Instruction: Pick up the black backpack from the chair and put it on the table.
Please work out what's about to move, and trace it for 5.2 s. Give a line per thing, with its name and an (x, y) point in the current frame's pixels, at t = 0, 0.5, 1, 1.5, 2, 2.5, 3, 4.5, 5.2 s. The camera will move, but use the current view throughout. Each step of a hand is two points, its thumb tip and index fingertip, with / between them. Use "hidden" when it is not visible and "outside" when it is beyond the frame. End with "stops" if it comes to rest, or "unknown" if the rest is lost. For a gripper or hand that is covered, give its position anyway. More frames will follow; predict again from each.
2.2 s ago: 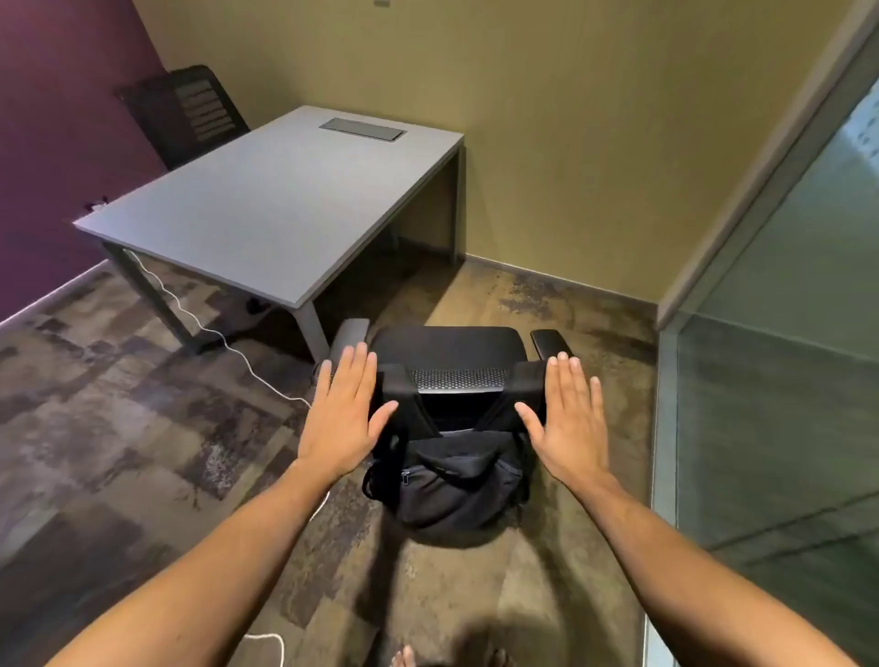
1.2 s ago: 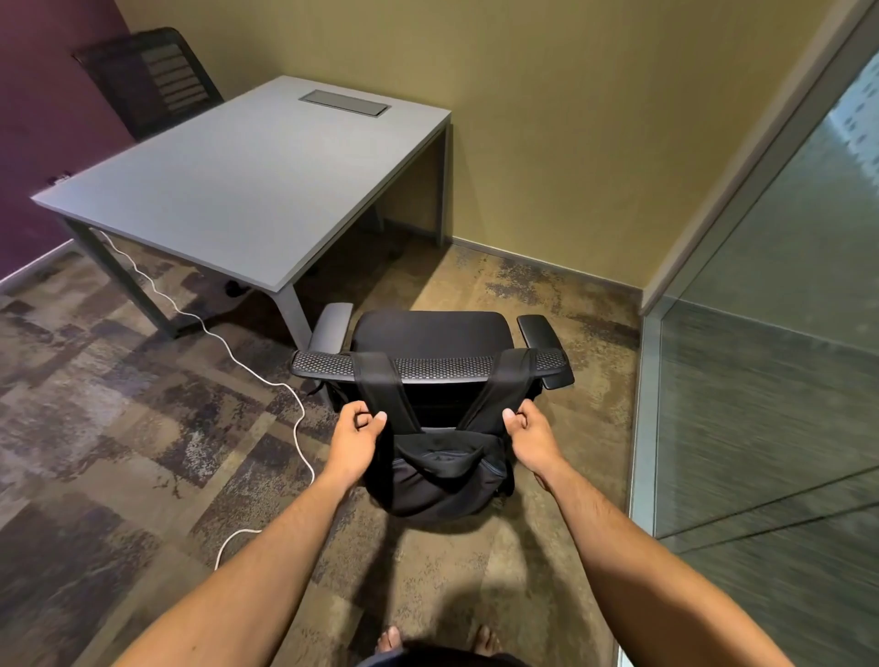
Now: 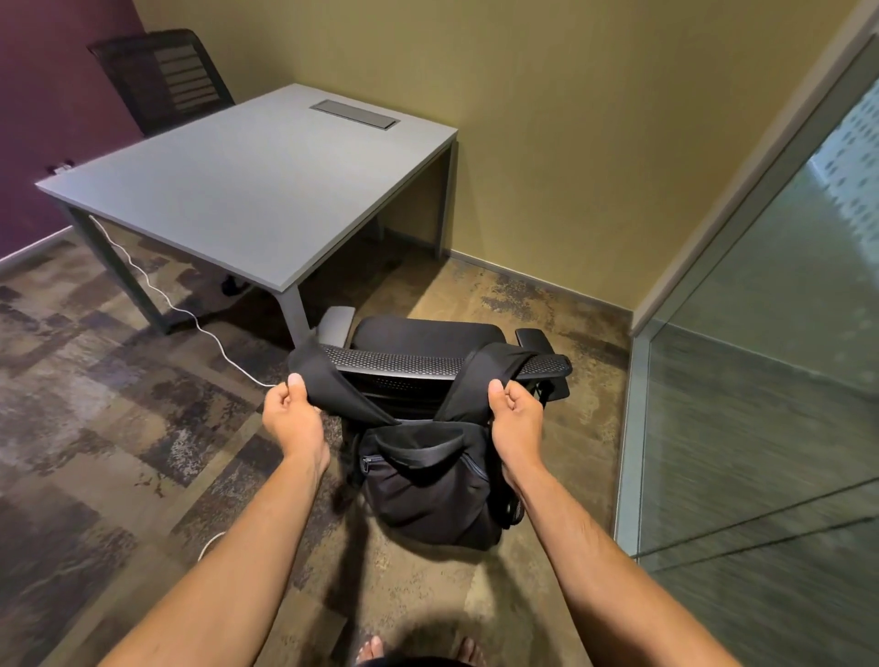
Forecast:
black backpack: (431, 476) (422, 485) (475, 509) (582, 544) (708, 552) (737, 461) (726, 351) (624, 179) (558, 117)
left hand: (293, 377)/(301, 393) (296, 400)/(293, 423) (436, 472)/(431, 432) (499, 477)/(511, 472) (649, 451)/(655, 458) (718, 368)/(724, 383) (695, 277)/(701, 284) (585, 150)/(586, 152) (516, 94)/(516, 96)
right hand: (493, 383)/(509, 413) (485, 387)/(503, 417) (563, 395)/(569, 435) (710, 448)/(720, 494) outside (811, 469)/(835, 432) (795, 344)/(809, 324) (643, 158)/(645, 142) (563, 102)/(563, 88)

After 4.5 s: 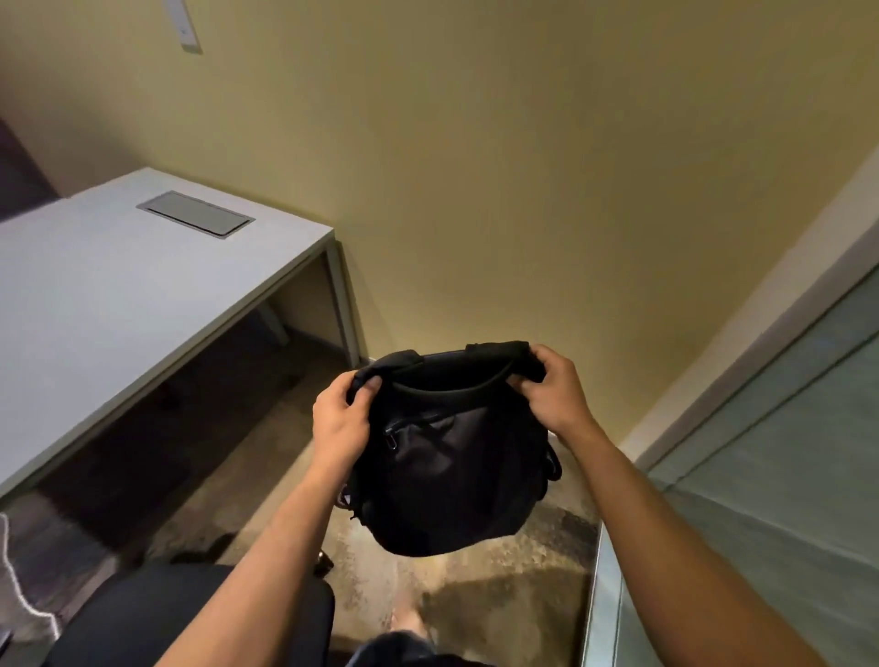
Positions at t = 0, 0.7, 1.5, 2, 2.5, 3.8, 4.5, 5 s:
black backpack: (448, 454) (365, 265) (292, 135) (227, 101) (212, 98) (237, 113) stops
left hand: (374, 378)/(381, 378) (289, 239)/(294, 240) (210, 104)/(215, 115) (157, 65)/(160, 78) (153, 61)/(160, 63) (224, 88)/(209, 82) (161, 151)/(151, 154) (80, 192)/(54, 203)
right hand: (510, 378)/(504, 354) (396, 238)/(388, 217) (312, 110)/(307, 87) (257, 75)/(254, 58) (240, 78)/(241, 68) (270, 94)/(293, 87) (201, 139)/(212, 121) (138, 166)/(138, 152)

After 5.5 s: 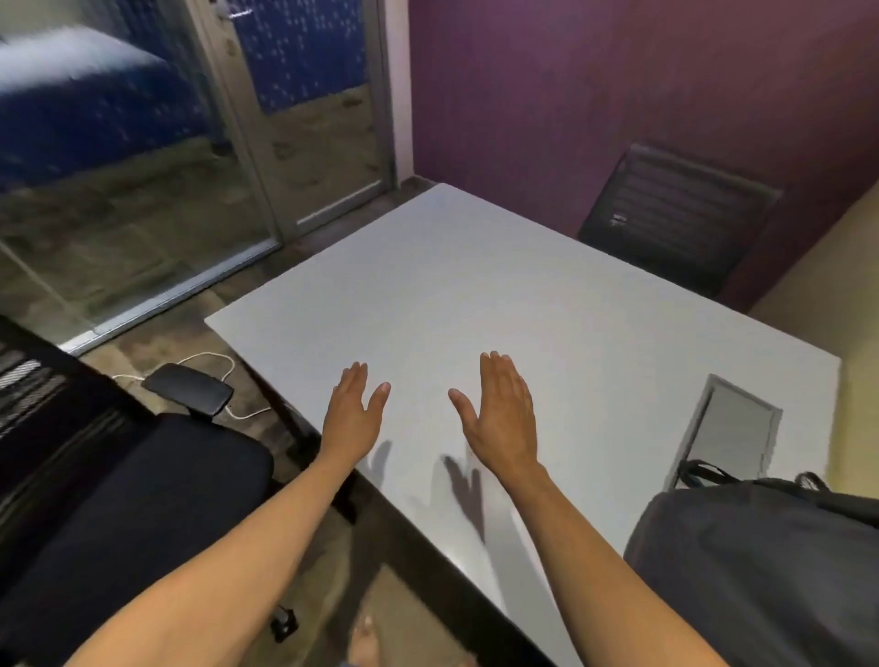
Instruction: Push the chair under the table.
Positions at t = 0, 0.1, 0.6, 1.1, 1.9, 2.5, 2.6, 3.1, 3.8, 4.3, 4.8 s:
left hand: (384, 383)/(361, 363) (336, 389)/(311, 370) (3, 530)/outside outside outside outside outside outside outside outside outside
right hand: (456, 387)/(488, 352) (408, 389)/(436, 352) (78, 491)/(119, 431) outside outside outside outside outside outside outside outside

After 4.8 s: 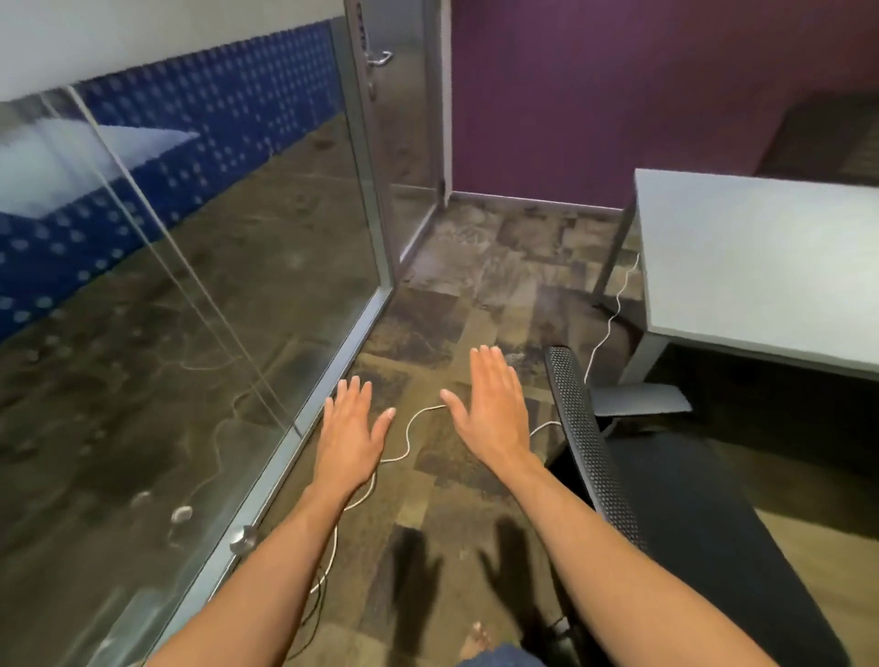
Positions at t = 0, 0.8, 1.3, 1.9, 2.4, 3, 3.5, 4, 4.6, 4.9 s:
black mesh office chair with armrests: (652, 502) (652, 502) (630, 526) (635, 528) (670, 529) (736, 527) (780, 519) (848, 512) outside outside
left hand: (388, 409)/(363, 381) (594, 385)/(600, 352) (604, 406)/(618, 388) (618, 405)/(609, 408) (654, 408)/(630, 413) (752, 423)/(720, 430) (823, 436)/(780, 446) outside outside outside
right hand: (446, 388)/(479, 348) (643, 422)/(717, 430) (669, 519)/(706, 570) (688, 527)/(673, 581) (762, 559)/(738, 590) outside outside outside outside outside

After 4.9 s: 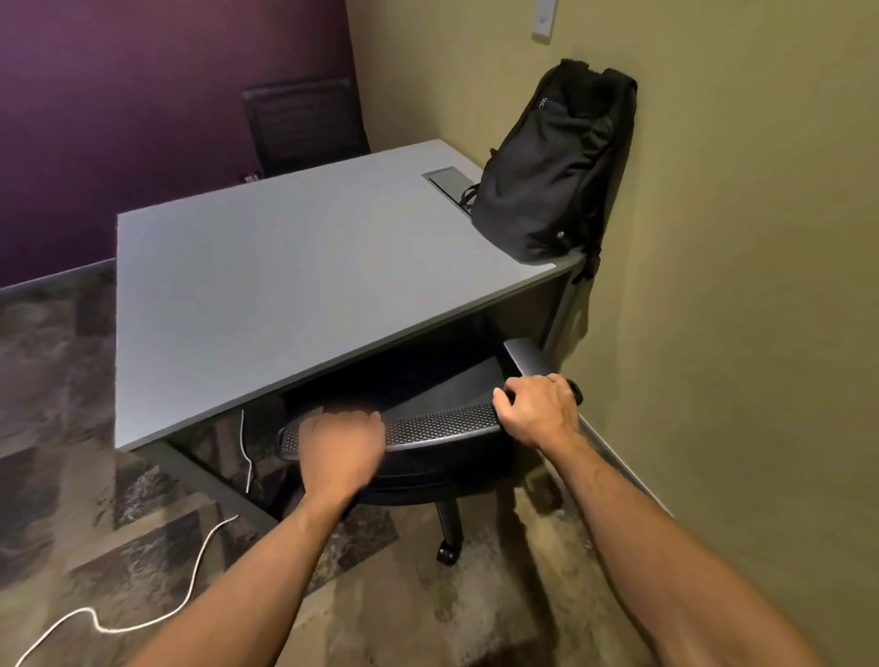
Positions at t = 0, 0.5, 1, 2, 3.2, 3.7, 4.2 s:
black mesh office chair with armrests: (429, 433) (476, 405) (493, 368) (504, 323) (488, 308) (490, 314) (492, 316)
left hand: (374, 413)/(366, 450) (426, 386)/(420, 418) (449, 353)/(447, 387) (456, 309)/(457, 338) (431, 291)/(431, 315) (436, 292)/(433, 316) (450, 281)/(409, 275)
right hand: (497, 386)/(512, 405) (529, 348)/(541, 366) (538, 314)/(552, 331) (530, 274)/(546, 289) (512, 258)/(524, 274) (519, 262)/(530, 278) (512, 261)/(515, 240)

